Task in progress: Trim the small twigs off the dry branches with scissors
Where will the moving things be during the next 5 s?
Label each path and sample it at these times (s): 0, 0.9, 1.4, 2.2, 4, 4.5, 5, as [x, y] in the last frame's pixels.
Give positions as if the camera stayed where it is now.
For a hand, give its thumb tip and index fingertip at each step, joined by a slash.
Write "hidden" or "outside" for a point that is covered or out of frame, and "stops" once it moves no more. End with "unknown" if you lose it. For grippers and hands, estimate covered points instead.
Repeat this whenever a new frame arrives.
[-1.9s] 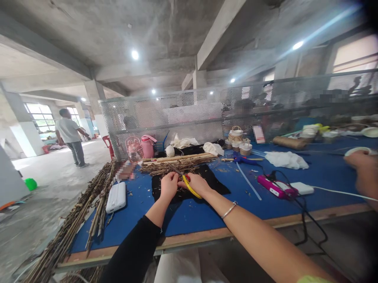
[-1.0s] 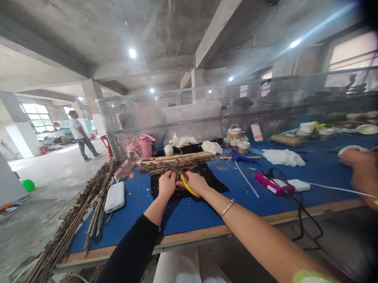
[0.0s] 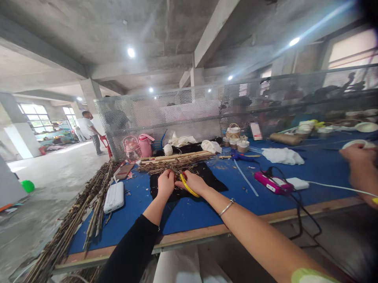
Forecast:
scissors with yellow and red handles: [182, 179] [183, 179] [183, 179] [192, 175] [207, 160] [205, 161] [204, 162]
short dry twig: [175, 176] [175, 176] [174, 176] [163, 172] hidden hidden hidden
left hand: [172, 172]/[176, 176] [171, 172]/[174, 174] [173, 174]/[175, 176] [166, 174]/[165, 173] [167, 166]/[165, 167] [174, 168]/[173, 169] unknown
right hand: [176, 184]/[184, 179] [177, 183]/[185, 179] [176, 184]/[184, 179] [182, 176]/[191, 182] [205, 154]/[203, 164] [203, 156]/[201, 167] [201, 158]/[200, 168]

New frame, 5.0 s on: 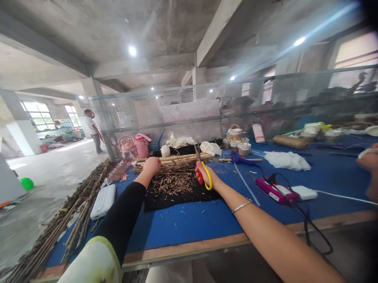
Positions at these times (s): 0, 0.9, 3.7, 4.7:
scissors with yellow and red handles: [201, 166] [201, 165] [199, 166] [188, 169]
small bunch of thin dry twigs: hidden [170, 165] [166, 169] [181, 181]
right hand: [198, 161]/[197, 171] [196, 161]/[197, 172] [194, 164]/[195, 173] [178, 173]/[182, 174]

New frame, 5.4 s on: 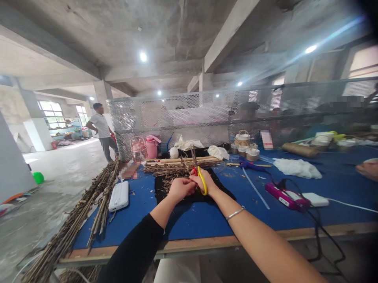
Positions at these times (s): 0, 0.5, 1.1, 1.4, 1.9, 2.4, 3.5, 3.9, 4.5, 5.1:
scissors with yellow and red handles: [198, 171] [193, 173] [192, 174] [193, 173] [196, 171] [193, 172] [191, 179] stops
small bunch of thin dry twigs: [193, 185] [177, 173] [184, 178] [186, 180] [182, 179] [182, 176] [186, 181] stops
left hand: [196, 181]/[194, 186] [175, 166]/[177, 169] [184, 169]/[187, 175] [187, 174]/[187, 182] [181, 171]/[177, 166] [183, 170]/[183, 169] [188, 178]/[191, 180] stops
right hand: [190, 176]/[192, 174] [190, 185]/[190, 181] [189, 184]/[190, 181] [188, 183]/[189, 180] [188, 179]/[191, 177] [185, 181]/[188, 180] stops

